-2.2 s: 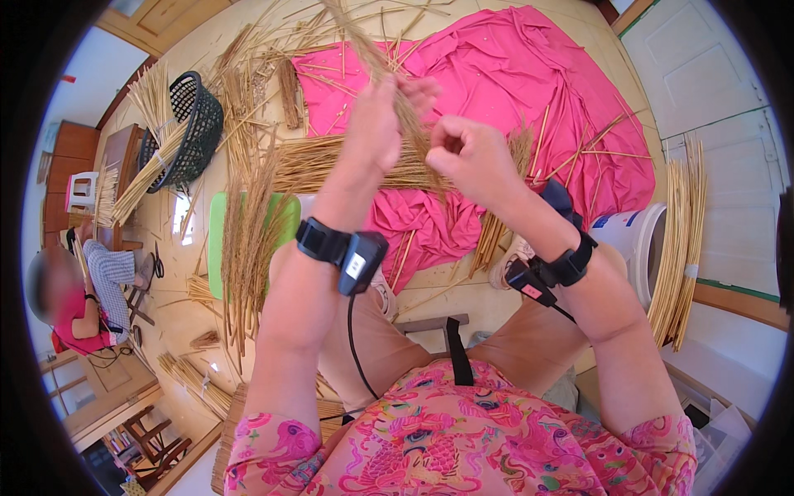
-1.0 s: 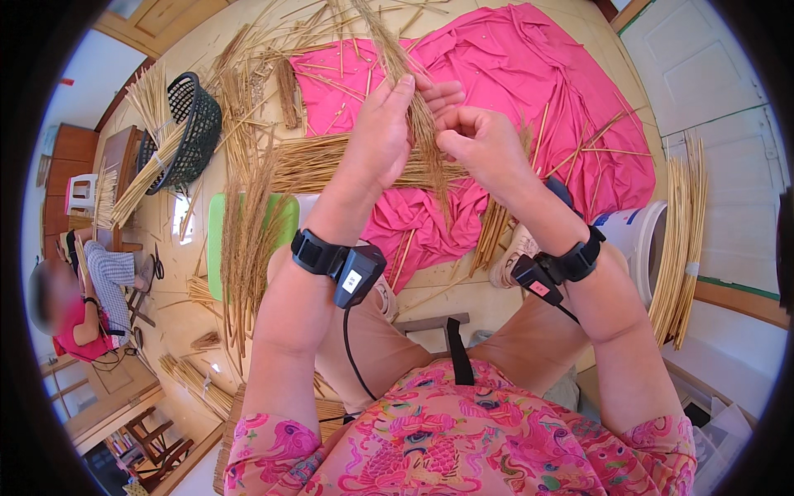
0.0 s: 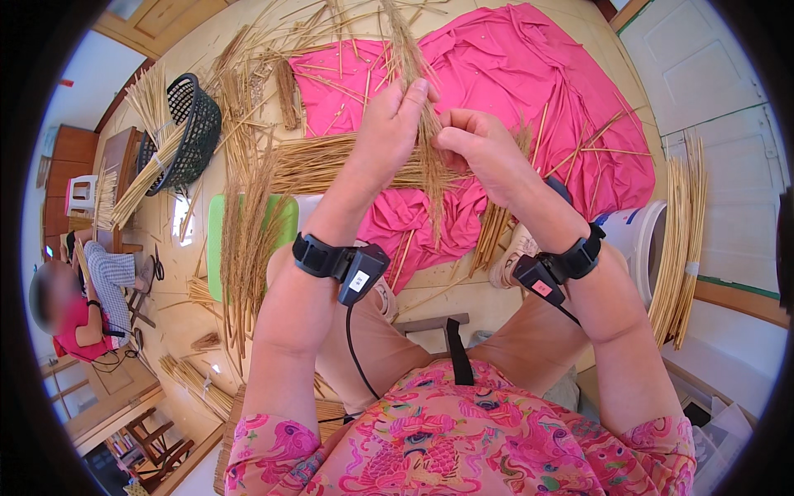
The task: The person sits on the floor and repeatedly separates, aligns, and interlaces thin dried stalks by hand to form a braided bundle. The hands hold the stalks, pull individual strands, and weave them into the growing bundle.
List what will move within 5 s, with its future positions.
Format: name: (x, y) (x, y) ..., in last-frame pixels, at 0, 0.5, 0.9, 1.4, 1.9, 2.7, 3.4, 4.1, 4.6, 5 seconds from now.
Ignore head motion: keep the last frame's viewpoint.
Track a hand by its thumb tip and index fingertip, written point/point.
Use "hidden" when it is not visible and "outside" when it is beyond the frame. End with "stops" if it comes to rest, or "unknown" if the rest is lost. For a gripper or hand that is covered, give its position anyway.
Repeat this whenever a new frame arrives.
bundle of dried grass stalks: (421, 99) (422, 100) (419, 97) (416, 96) (422, 95) (394, 90) (432, 93) (474, 84) (465, 84) (457, 87)
left hand: (421, 82)/(434, 99) (421, 82)/(436, 98) (415, 76)/(433, 96) (413, 77)/(429, 96) (418, 80)/(434, 97) (385, 64)/(400, 80) (426, 84)/(432, 95) (449, 105)/(439, 105) (456, 125)/(450, 126) (446, 124)/(440, 132)
right hand: (434, 135)/(438, 141) (433, 140)/(432, 143) (439, 148)/(433, 138) (435, 140)/(433, 142) (435, 140)/(437, 141) (445, 139)/(427, 123) (435, 118)/(434, 123) (469, 86)/(469, 92) (458, 95)/(462, 93) (451, 102)/(456, 103)

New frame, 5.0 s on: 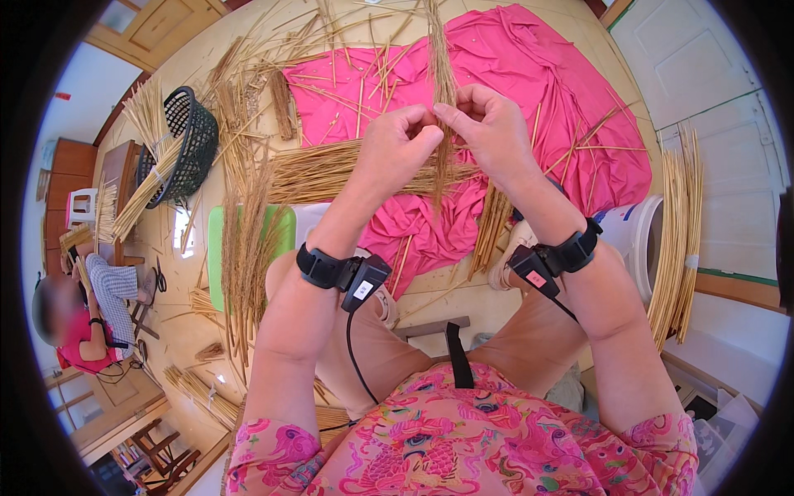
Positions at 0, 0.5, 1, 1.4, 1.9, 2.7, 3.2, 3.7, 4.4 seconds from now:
bundle of dried grass stalks: (444, 93) (504, 68) (490, 71) (464, 86) (465, 91) (465, 85) (461, 86) (513, 65) (469, 80)
left hand: (435, 130)/(430, 138) (431, 143)/(428, 155) (435, 106)/(440, 120) (451, 119)/(453, 123) (436, 112)/(443, 122) (432, 126)/(429, 127) (437, 131)/(430, 137) (420, 123)/(421, 134) (432, 124)/(435, 128)
right hand: (438, 108)/(443, 109) (499, 59)/(495, 61) (493, 65)/(486, 63) (463, 80)/(456, 83) (457, 93)/(449, 99) (449, 97)/(446, 99) (445, 103)/(446, 105) (498, 61)/(493, 62) (451, 90)/(452, 91)

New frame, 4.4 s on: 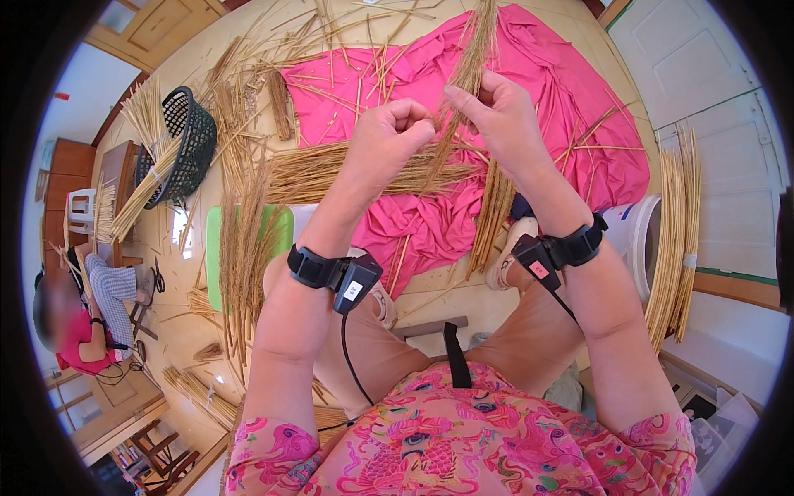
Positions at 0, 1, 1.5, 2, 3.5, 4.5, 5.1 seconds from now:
bundle of dried grass stalks: (468, 79) (477, 69) (466, 82) (454, 87) (450, 85) (474, 72) (452, 83)
left hand: (430, 124)/(434, 127) (404, 105)/(403, 127) (424, 115)/(438, 108) (424, 123)/(427, 126) (433, 130)/(430, 133) (437, 114)/(432, 112) (434, 126)/(427, 126)
right hand: (450, 90)/(450, 91) (471, 73)/(460, 72) (458, 84)/(448, 86) (442, 95)/(435, 93) (433, 99)/(448, 110) (463, 72)/(463, 78) (434, 92)/(447, 106)

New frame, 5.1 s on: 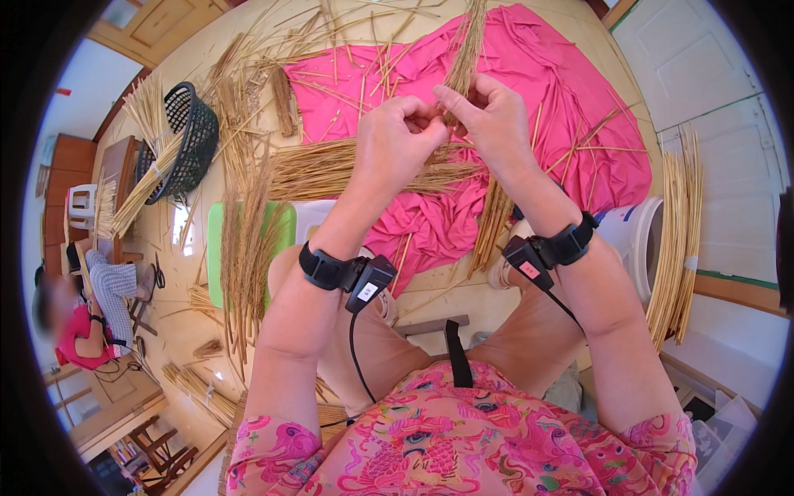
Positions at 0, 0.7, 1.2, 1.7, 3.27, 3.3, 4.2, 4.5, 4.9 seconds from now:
bundle of dried grass stalks: (458, 81) (456, 82) (511, 62) (484, 67) (500, 57) (498, 57) (521, 51) (514, 59) (483, 67)
left hand: (440, 124)/(432, 123) (424, 121)/(422, 137) (425, 131)/(416, 145) (439, 117)/(438, 113) (426, 105)/(426, 104) (427, 104)/(428, 101) (430, 130)/(433, 135) (419, 103)/(416, 105) (444, 118)/(442, 114)
right hand: (440, 90)/(452, 104) (441, 85)/(452, 100) (499, 54)/(494, 60) (472, 68)/(466, 64) (486, 54)/(479, 56) (484, 55)/(477, 57) (519, 39)/(508, 37) (507, 52)/(497, 50) (469, 69)/(464, 67)

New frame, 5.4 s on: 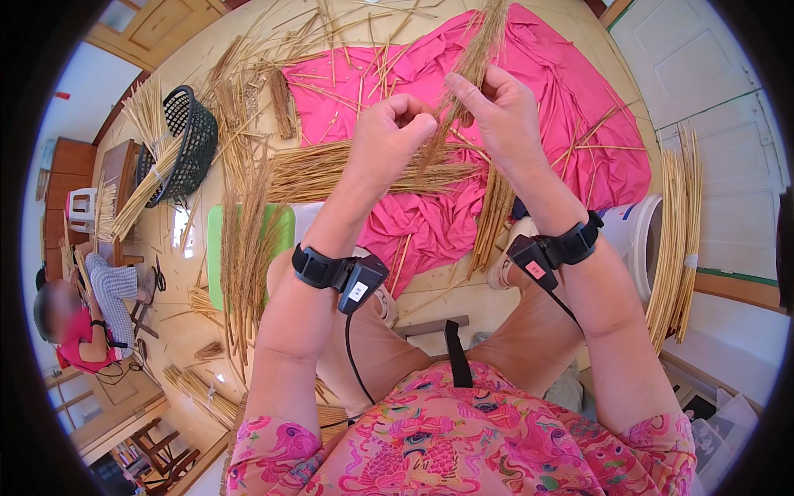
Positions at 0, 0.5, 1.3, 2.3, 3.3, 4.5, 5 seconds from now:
bundle of dried grass stalks: (468, 74) (515, 55) (478, 70) (468, 78) (513, 61) (481, 71) (475, 74)
left hand: (430, 120)/(429, 123) (424, 131)/(423, 139) (440, 114)/(435, 111) (442, 123)/(431, 121) (413, 118)/(419, 129) (441, 114)/(436, 108) (430, 116)/(428, 106)
right hand: (452, 77)/(449, 76) (506, 49)/(500, 49) (463, 76)/(460, 75) (451, 82)/(459, 94) (496, 56)/(491, 56) (465, 70)/(462, 80) (458, 76)/(457, 82)

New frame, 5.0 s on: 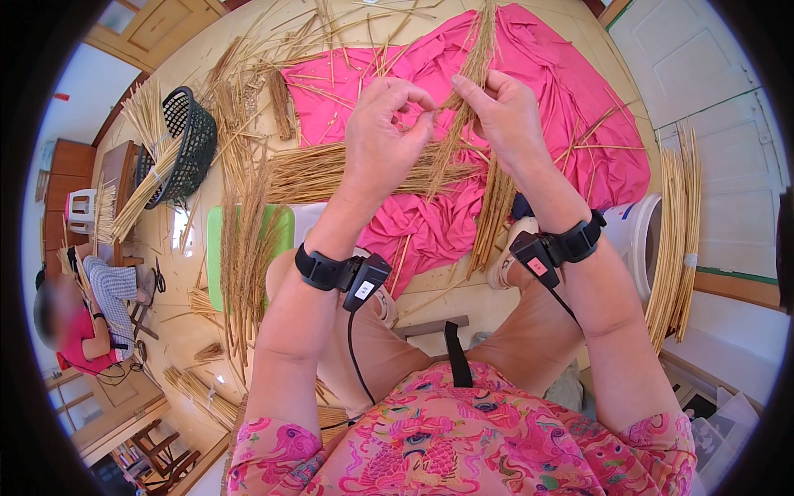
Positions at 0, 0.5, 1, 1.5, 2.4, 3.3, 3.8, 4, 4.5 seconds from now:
bundle of dried grass stalks: (473, 74) (469, 76) (459, 81) (457, 82) (516, 62) (380, 100) (381, 96) (378, 93) (362, 87)
left hand: (428, 116)/(425, 106) (430, 121)/(431, 111) (431, 123)/(423, 117) (429, 124)/(412, 128) (411, 142)/(392, 143) (377, 72)/(411, 76) (383, 77)/(412, 83) (382, 78)/(404, 87) (363, 68)/(390, 72)
right hand: (455, 76)/(454, 82) (452, 79)/(452, 83) (442, 89)/(448, 98) (440, 90)/(450, 101) (503, 56)/(496, 62) (419, 147)/(413, 160) (419, 166)/(418, 170) (420, 170)/(423, 177) (417, 167)/(426, 167)

